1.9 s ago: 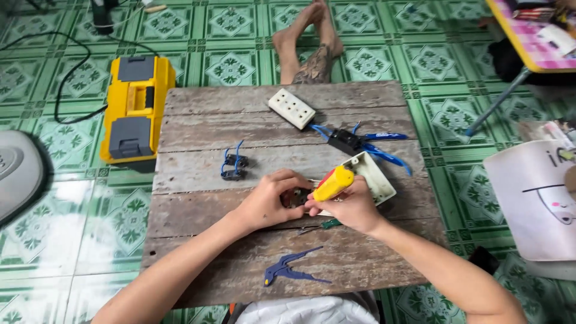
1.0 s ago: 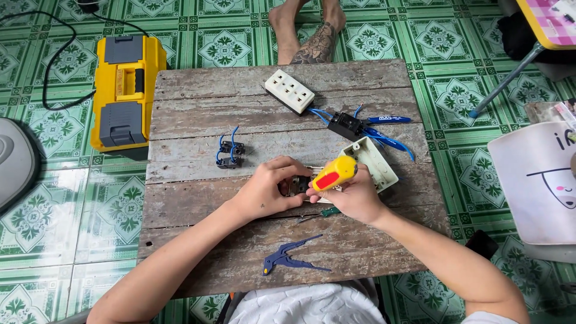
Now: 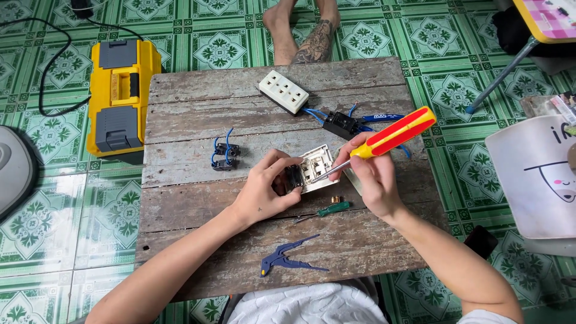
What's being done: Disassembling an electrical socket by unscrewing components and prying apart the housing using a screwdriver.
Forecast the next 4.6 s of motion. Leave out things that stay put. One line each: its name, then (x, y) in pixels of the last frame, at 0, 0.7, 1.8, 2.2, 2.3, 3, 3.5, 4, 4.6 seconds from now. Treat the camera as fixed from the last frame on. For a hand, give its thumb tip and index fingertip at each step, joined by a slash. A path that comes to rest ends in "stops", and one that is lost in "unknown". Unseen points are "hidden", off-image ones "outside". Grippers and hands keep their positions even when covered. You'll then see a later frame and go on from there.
yellow and red screwdriver: (378, 144) (387, 157) (333, 172) (340, 166) (340, 165) (348, 175) stops
small green screwdriver: (327, 211) (327, 211) (327, 211) (327, 211) (327, 211) hidden hidden hidden (339, 197)
black socket module: (289, 179) (286, 179) (270, 172) (272, 172) (272, 172) (274, 174) (275, 175) (282, 181) (282, 172)
white socket faceplate: (316, 168) (316, 168) (316, 168) (316, 168) (316, 168) (316, 168) (314, 166) (335, 178) (310, 159)
left hand: (298, 189)/(301, 161) (295, 184)/(293, 174) (276, 176)/(282, 171) (277, 177)/(282, 172) (277, 177)/(282, 172) (275, 177)/(282, 173) (275, 175)/(287, 172) (287, 183)/(302, 181) (295, 176)/(296, 169)
right hand: (351, 158)/(352, 145) (360, 161)/(365, 150) (327, 184)/(331, 161) (331, 183)/(329, 169) (331, 183)/(328, 175) (316, 227)/(323, 219) (324, 206)/(319, 206) (323, 189)/(324, 188) (330, 196)/(331, 198)

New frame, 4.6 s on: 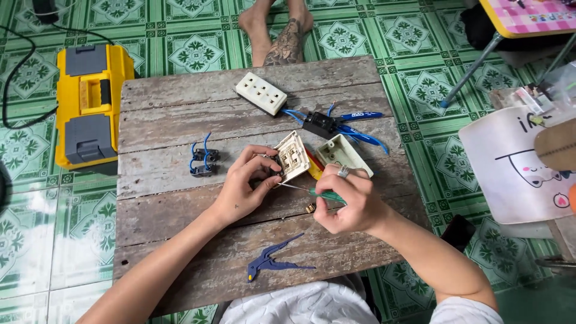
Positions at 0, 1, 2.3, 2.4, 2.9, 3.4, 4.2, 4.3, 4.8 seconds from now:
small green screwdriver: (322, 194) (315, 170) (316, 170) (316, 168) (320, 165) (321, 164) (308, 172) stops
white socket faceplate: (291, 157) (293, 156) (294, 156) (293, 157) (295, 157) (295, 159) (305, 166) stops
right hand: (314, 194)/(315, 195) (307, 170)/(305, 171) (309, 169)/(306, 172) (308, 168)/(306, 170) (308, 165)/(308, 166) (306, 166)/(306, 164) (307, 174)/(308, 170) stops

